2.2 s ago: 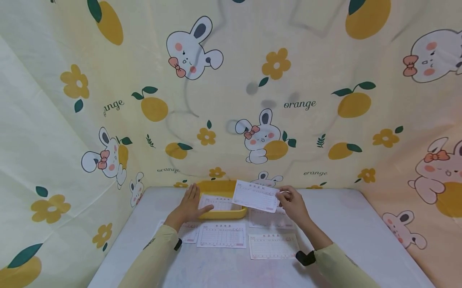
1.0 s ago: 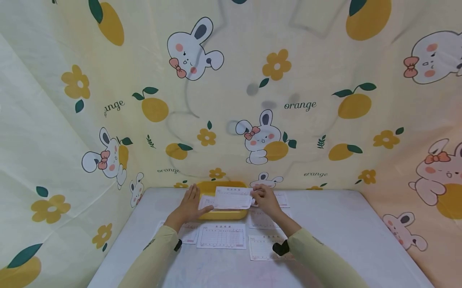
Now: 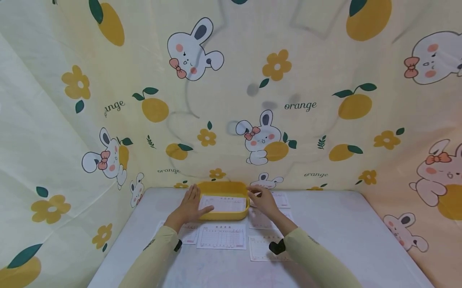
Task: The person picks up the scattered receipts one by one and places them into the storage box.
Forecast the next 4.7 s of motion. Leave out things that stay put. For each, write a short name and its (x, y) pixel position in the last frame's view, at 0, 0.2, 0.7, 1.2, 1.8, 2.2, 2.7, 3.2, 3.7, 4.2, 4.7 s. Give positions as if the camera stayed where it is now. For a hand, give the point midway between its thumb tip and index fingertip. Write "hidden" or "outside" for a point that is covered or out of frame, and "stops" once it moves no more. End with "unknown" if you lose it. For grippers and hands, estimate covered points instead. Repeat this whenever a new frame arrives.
right hand: (252, 191) (256, 191) (272, 194) (284, 199) (291, 201) stops

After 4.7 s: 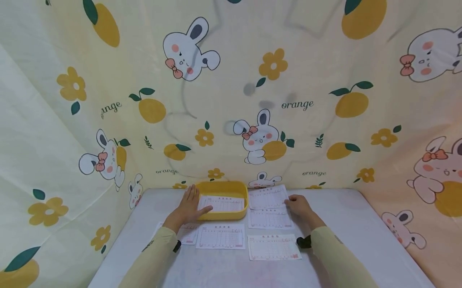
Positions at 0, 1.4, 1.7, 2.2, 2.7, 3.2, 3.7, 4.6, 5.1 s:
white paper receipt: (268, 197) (276, 189) (271, 191) (257, 193) (247, 193) (238, 193) (233, 194) (226, 196) (225, 198)
right hand: (291, 202) (299, 200) (294, 199) (283, 199) (272, 199) (262, 198) (256, 197) (248, 199) (247, 199)

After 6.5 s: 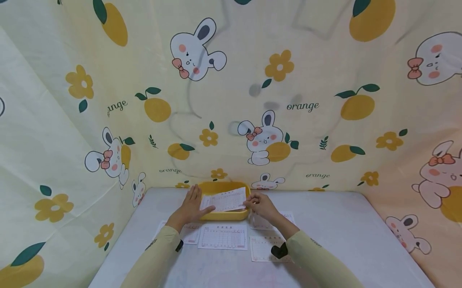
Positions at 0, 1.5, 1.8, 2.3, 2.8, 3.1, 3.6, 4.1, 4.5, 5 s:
white paper receipt: (263, 222) (263, 222) (263, 222) (263, 222) (263, 222) (263, 222) (263, 222) (276, 220) stops
right hand: (250, 202) (269, 206) (277, 210) (291, 212) (295, 216) (294, 218) (294, 219) stops

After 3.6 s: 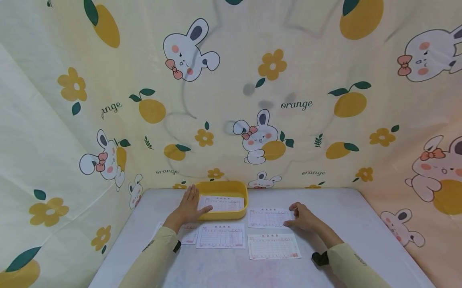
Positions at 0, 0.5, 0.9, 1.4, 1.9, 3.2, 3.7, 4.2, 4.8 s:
white paper receipt: (271, 218) (270, 217) (270, 217) (272, 216) (275, 210) (277, 201) (271, 196) (261, 196) (253, 196)
right hand: (291, 217) (292, 219) (291, 221) (293, 219) (297, 215) (302, 203) (295, 199) (285, 197) (278, 196)

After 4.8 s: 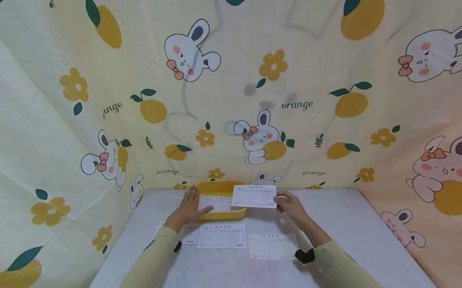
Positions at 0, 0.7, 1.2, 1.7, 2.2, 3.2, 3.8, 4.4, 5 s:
white paper receipt: (254, 196) (243, 196) (237, 197) (231, 197) (227, 199) (225, 201) stops
right hand: (278, 197) (266, 196) (259, 196) (252, 196) (247, 197) (246, 199) (252, 200) (267, 206) (281, 217)

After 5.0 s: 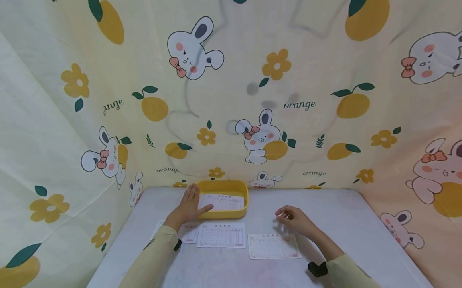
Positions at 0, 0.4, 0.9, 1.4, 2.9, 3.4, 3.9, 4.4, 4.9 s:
cream paper receipt: (274, 246) (274, 246) (274, 246) (274, 246) (276, 246) (278, 242) (277, 236) (274, 224) (267, 216)
right hand: (281, 217) (288, 225) (292, 233) (293, 238) (296, 237) (297, 232) (298, 227) (294, 216) (289, 209)

